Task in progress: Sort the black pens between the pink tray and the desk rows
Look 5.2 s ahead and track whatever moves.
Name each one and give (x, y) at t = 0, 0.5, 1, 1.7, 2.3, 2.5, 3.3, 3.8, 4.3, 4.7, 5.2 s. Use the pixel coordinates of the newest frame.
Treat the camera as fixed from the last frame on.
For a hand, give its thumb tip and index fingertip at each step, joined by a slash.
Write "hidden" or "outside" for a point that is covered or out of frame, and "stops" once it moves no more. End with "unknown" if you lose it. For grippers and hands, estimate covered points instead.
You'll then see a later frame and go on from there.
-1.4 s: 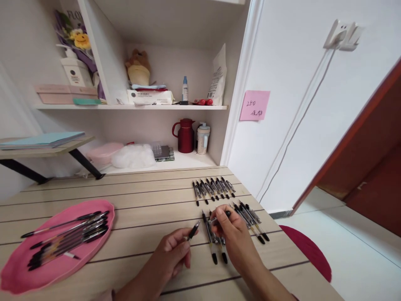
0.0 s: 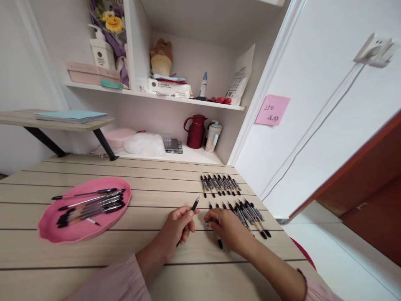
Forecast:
black pen: (189, 219) (188, 219) (188, 219) (190, 219) (193, 216) (193, 219) (191, 229) (192, 228) (191, 231) (192, 232) (204, 228)
left hand: (193, 211)/(199, 213) (194, 210)/(198, 211) (194, 211)/(198, 211) (194, 212)/(199, 213) (198, 216)/(200, 218) (200, 218)/(200, 222) (199, 216)/(201, 225) (199, 216)/(201, 225) (199, 217)/(202, 224) (199, 218)/(200, 221) (205, 212)/(204, 205)
right hand: (213, 223)/(206, 223) (208, 206)/(206, 199) (206, 213)/(202, 208) (208, 207)/(207, 208) (208, 202)/(207, 208) (204, 201)/(205, 208) (204, 203)/(204, 208) (204, 202)/(203, 208) (216, 193)/(213, 192) (219, 217)/(220, 216) (222, 233)/(218, 234)

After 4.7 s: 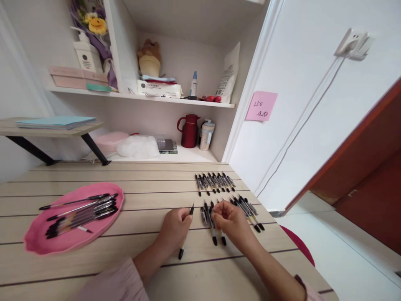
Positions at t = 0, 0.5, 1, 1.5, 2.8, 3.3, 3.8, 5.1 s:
black pen: (187, 232) (199, 227) (201, 228) (199, 228) (202, 226) stops
left hand: (193, 217)/(194, 220) (199, 211)/(199, 204) (199, 216)/(202, 209) (198, 217)/(202, 209) (172, 198)/(173, 192) unknown
right hand: (212, 215)/(214, 214) (216, 230)/(212, 232) (209, 228)/(207, 229) (213, 223)/(212, 226) (210, 263)/(205, 262) (202, 281)/(197, 280) (203, 284)/(198, 283) (209, 246)/(213, 253)

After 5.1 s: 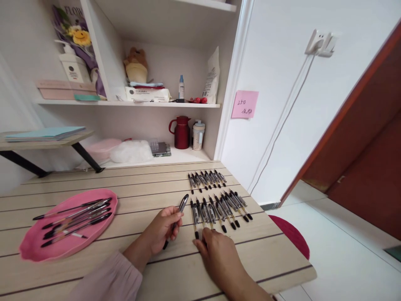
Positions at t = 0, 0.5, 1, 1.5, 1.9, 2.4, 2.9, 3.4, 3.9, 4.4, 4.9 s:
black pen: (175, 222) (182, 224) (182, 226) (176, 227) (168, 212) stops
clear pen cap with black clip: (184, 202) (192, 204) (194, 204) (207, 191) (198, 175) (182, 179) (183, 185) (185, 184) (186, 184) (183, 183) (179, 181)
left hand: (185, 215)/(180, 218) (191, 220)/(185, 221) (188, 216)/(190, 223) (182, 218)/(190, 216) (173, 202)/(177, 197) (172, 202)/(176, 198) (172, 201)/(177, 197) (172, 200)/(177, 197) (172, 200)/(177, 197) (171, 198)/(176, 198) (171, 199)/(175, 202)
right hand: (200, 240)/(204, 246) (187, 201)/(191, 206) (194, 200)/(191, 200) (206, 188)/(206, 187) (199, 178)/(199, 176) (187, 180)/(182, 179) (183, 184)/(181, 184) (181, 179)/(183, 175) (186, 180)/(186, 178) (179, 173)/(180, 180) (168, 186)/(174, 193)

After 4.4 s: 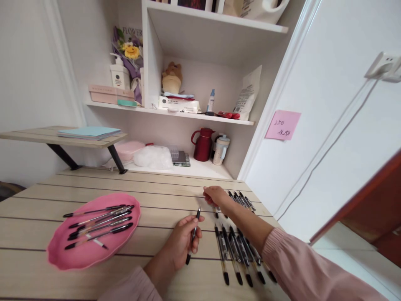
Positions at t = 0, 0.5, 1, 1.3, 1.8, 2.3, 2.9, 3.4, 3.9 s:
right hand: (205, 189)/(204, 197) (197, 205)/(202, 214) (198, 206)/(200, 215) (198, 206)/(200, 215) (198, 206)/(198, 212) (208, 194)/(210, 195) (215, 209)/(213, 209) (212, 208)/(212, 209) (219, 206)/(218, 208)

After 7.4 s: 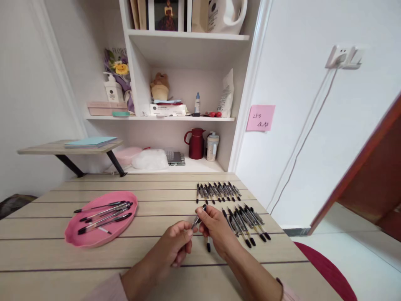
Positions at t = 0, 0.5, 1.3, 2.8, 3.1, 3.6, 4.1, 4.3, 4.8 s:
black pen: (190, 232) (189, 233) (185, 235) (178, 222) (178, 222) (177, 219) stops
clear pen cap with black clip: (200, 214) (201, 216) (214, 206) (194, 187) (195, 188) hidden hidden hidden hidden
left hand: (195, 231)/(196, 233) (194, 225)/(199, 234) (190, 228)/(198, 225) (183, 212)/(188, 207) (183, 212)/(188, 207) (182, 210)/(186, 206) (180, 207)/(182, 211) stops
right hand: (198, 208)/(199, 216) (202, 209)/(200, 217) (214, 202)/(212, 200) (192, 188)/(194, 185) (196, 192)/(193, 190) (188, 182)/(188, 193) (179, 193)/(181, 199) stops

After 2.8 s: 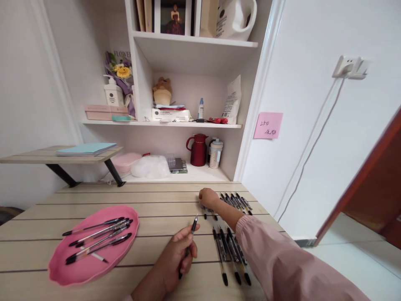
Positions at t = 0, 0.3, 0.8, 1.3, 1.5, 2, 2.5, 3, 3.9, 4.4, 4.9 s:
black pen: (188, 247) (188, 247) (187, 243) (185, 246) (185, 247) (185, 246) (185, 245) (185, 245) (185, 246) (166, 232) (166, 231)
left hand: (194, 235)/(198, 226) (194, 235)/(197, 226) (192, 231)/(196, 226) (190, 228)/(191, 232) (190, 229)/(192, 233) (190, 230)/(191, 234) (190, 230)/(190, 233) (191, 230)/(190, 233) (190, 232)/(195, 230) (166, 219)/(167, 217) (168, 219)/(169, 216)
right hand: (198, 200)/(200, 197) (204, 206)/(200, 203) (196, 196)/(195, 208) (189, 211)/(190, 218) (189, 212)/(193, 222) (190, 210)/(191, 219) (190, 210)/(190, 217) (189, 211)/(189, 214) (208, 212)/(205, 214) (187, 219)/(180, 217) (191, 226)/(188, 226)

